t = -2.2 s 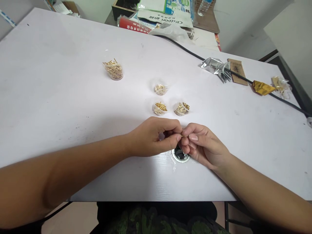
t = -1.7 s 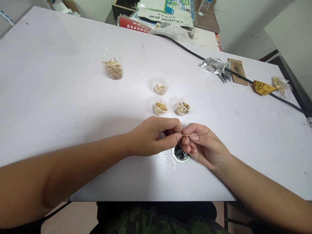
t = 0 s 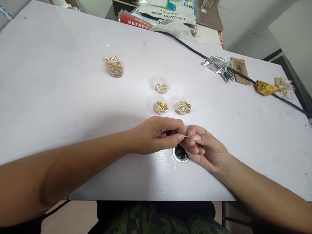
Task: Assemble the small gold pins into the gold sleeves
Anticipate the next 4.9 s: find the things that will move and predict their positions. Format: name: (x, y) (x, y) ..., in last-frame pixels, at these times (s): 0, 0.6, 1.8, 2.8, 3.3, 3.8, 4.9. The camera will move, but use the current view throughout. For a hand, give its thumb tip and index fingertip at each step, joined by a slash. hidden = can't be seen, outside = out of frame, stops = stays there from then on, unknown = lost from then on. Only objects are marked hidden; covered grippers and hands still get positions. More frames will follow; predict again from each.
thin gold pin with sleeve: (188, 136) (187, 136) (186, 133) (185, 131) (184, 130) (184, 129) (186, 135)
left hand: (183, 140)/(178, 143) (180, 139)/(177, 144) (180, 136)/(179, 142) (182, 134)/(180, 140) (178, 133)/(176, 137) (181, 130)/(177, 136) (184, 135)/(180, 142)
right hand: (192, 138)/(191, 135) (190, 137)/(191, 135) (188, 134)/(189, 133) (186, 134)/(187, 133) (185, 131)/(186, 131) (187, 131)/(184, 133) (190, 137)/(188, 134)

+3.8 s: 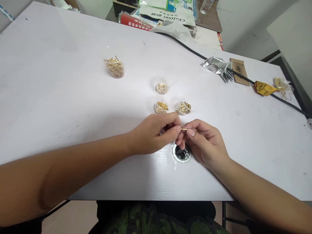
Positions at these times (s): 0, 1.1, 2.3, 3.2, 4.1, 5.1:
thin gold pin with sleeve: (184, 129) (185, 135) (185, 136) (185, 136) (186, 133) (183, 128)
left hand: (181, 130)/(177, 136) (184, 135)/(180, 142) (176, 137)/(173, 145) (179, 137)/(172, 145) (183, 135)/(178, 141) (160, 83)/(162, 86)
right hand: (187, 131)/(184, 133) (190, 137)/(188, 134) (188, 137)/(190, 136) (186, 136)/(188, 136) (186, 137)/(187, 132) (187, 131)/(178, 127)

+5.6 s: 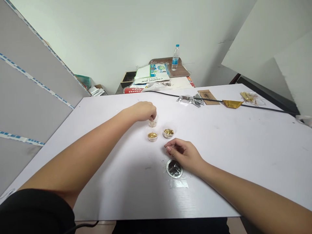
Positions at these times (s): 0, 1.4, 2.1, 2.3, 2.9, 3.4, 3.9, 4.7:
left hand: (150, 118)/(151, 120) (163, 155)/(161, 155) (162, 155)/(162, 155) (162, 156)/(161, 155) (161, 155)/(161, 155) (161, 153)/(161, 153) (162, 153)/(162, 153) (162, 153)/(163, 155)
right hand: (166, 147)/(166, 149) (169, 153)/(167, 154) (170, 152)/(167, 154) (170, 152)/(168, 153) (170, 152)/(167, 155) (169, 152)/(168, 152) (171, 153)/(173, 159) (170, 152)/(171, 158)

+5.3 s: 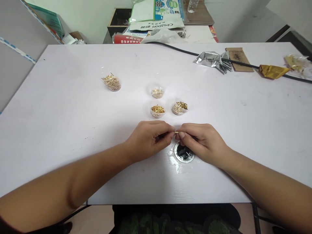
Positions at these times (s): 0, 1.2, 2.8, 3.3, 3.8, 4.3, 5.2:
thin gold pin with sleeve: (176, 132) (173, 133) (98, 74) hidden hidden hidden hidden
left hand: (171, 135)/(175, 137) (168, 130)/(164, 141) (93, 72)/(94, 76) (88, 67)/(92, 81) (142, 94)/(144, 97) (154, 109)/(158, 114) (150, 104)/(153, 111)
right hand: (180, 134)/(180, 143) (188, 133)/(180, 145) (185, 138)/(180, 149) (185, 138)/(180, 150) (198, 119)/(190, 120) (185, 107)/(177, 106) (186, 100)/(179, 101)

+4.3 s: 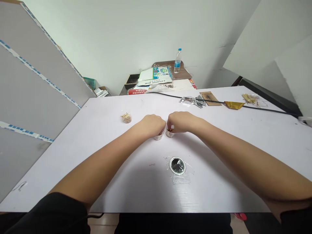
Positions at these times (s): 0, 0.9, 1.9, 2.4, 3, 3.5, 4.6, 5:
small gold pin: hidden hidden (157, 130) (164, 143) (165, 143) (166, 143) (167, 145) (168, 145)
small gold sleeve: hidden hidden (169, 125) (166, 144) (167, 143) (168, 141) (169, 145) (169, 146)
left hand: (154, 133)/(156, 136) (151, 130)/(153, 135) (157, 125)/(155, 130) (164, 140)/(162, 142) (164, 143)/(164, 144) (165, 145)/(166, 144) (167, 146)/(166, 148) (167, 147)/(166, 148)
right hand: (174, 131)/(170, 130) (174, 126)/(170, 127) (170, 123)/(170, 125) (165, 146)/(166, 145) (166, 145)/(167, 144) (169, 143)/(167, 141) (172, 144)/(171, 146) (172, 145)/(171, 146)

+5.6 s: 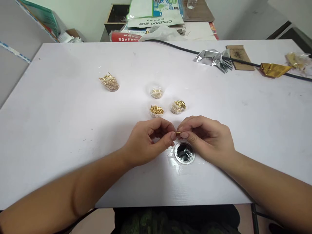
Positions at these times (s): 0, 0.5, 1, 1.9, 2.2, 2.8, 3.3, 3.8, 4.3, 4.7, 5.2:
right hand: (181, 133)/(183, 134) (178, 132)/(180, 131) (179, 135)/(181, 132) (179, 134)/(180, 132) (180, 132)/(181, 130) (179, 134)/(180, 131) (178, 134)/(180, 132) (179, 131)/(180, 132) (179, 131)/(179, 130) (181, 132)/(177, 129) (182, 134)/(176, 129)

